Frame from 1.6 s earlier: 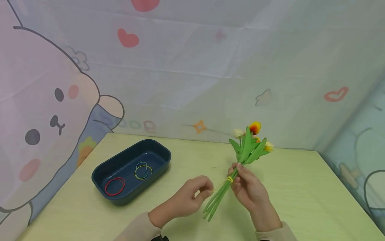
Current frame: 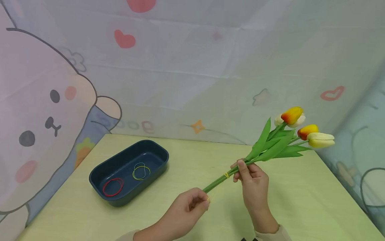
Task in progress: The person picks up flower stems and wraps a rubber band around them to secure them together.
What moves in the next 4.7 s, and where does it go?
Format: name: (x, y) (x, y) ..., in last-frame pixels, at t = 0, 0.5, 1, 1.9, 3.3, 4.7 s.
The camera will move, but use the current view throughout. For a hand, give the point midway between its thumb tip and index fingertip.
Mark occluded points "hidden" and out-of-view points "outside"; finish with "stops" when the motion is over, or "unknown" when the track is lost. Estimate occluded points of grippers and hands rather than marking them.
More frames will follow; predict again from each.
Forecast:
bunch of artificial tulips: (265, 151) (255, 152) (255, 152) (247, 156) (223, 166) (218, 168)
yellow rubber band: (226, 176) (224, 181) (225, 182) (221, 187) (211, 203) (213, 203)
left hand: (208, 198) (199, 202) (198, 206) (200, 203) (207, 198) (164, 181)
right hand: (231, 160) (230, 161) (231, 162) (226, 164) (210, 179) (209, 179)

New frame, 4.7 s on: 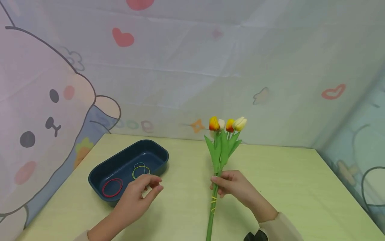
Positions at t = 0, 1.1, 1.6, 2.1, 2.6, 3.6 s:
bunch of artificial tulips: (218, 167) (215, 174) (216, 176) (217, 176) (221, 178) (225, 182)
yellow rubber band: (214, 204) (214, 205) (215, 205) (216, 206) (219, 206) (222, 207)
left hand: (164, 181) (140, 179) (141, 182) stops
right hand: (209, 179) (210, 185) (210, 186) (211, 187) (216, 187) (219, 188)

